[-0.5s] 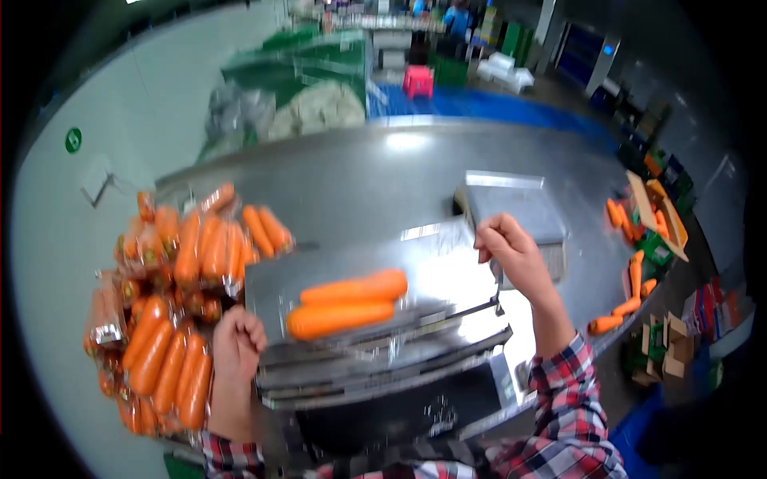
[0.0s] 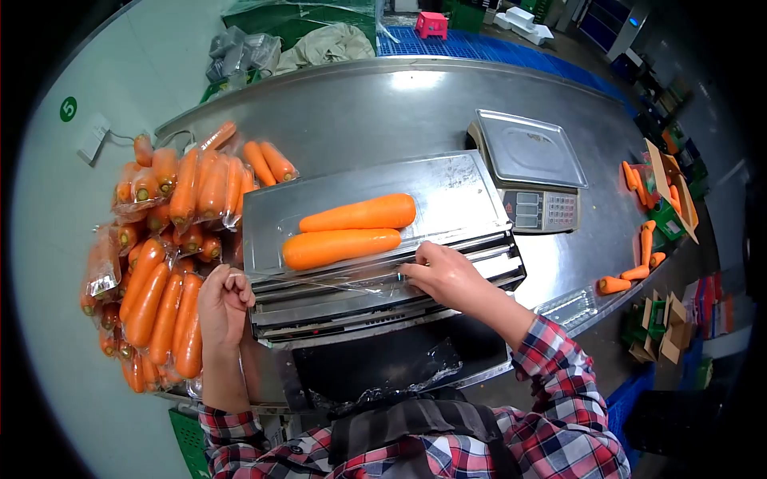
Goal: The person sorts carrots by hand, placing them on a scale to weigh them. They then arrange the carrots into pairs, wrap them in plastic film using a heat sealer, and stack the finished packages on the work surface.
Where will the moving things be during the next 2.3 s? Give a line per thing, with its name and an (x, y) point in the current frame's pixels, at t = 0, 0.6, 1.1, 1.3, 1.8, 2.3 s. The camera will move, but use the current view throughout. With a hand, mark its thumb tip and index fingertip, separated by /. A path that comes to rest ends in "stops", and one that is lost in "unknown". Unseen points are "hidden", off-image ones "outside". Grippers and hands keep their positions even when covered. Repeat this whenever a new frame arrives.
pair of orange carrots: (350, 231) (350, 231) (347, 232) (349, 231) (357, 321) (360, 396)
sheet of clear plastic film: (333, 285) (293, 261) (344, 227) (348, 230) (353, 318) (364, 391)
left hand: (221, 266)/(223, 285) (140, 274)/(159, 292) (286, 218)/(283, 215) (282, 215)/(280, 219) (265, 315)/(266, 333) (295, 414)/(304, 428)
right hand: (421, 279)/(410, 269) (469, 207)/(466, 210) (408, 190)/(407, 195) (419, 196)/(413, 207) (441, 281)/(445, 297) (418, 334)/(426, 329)

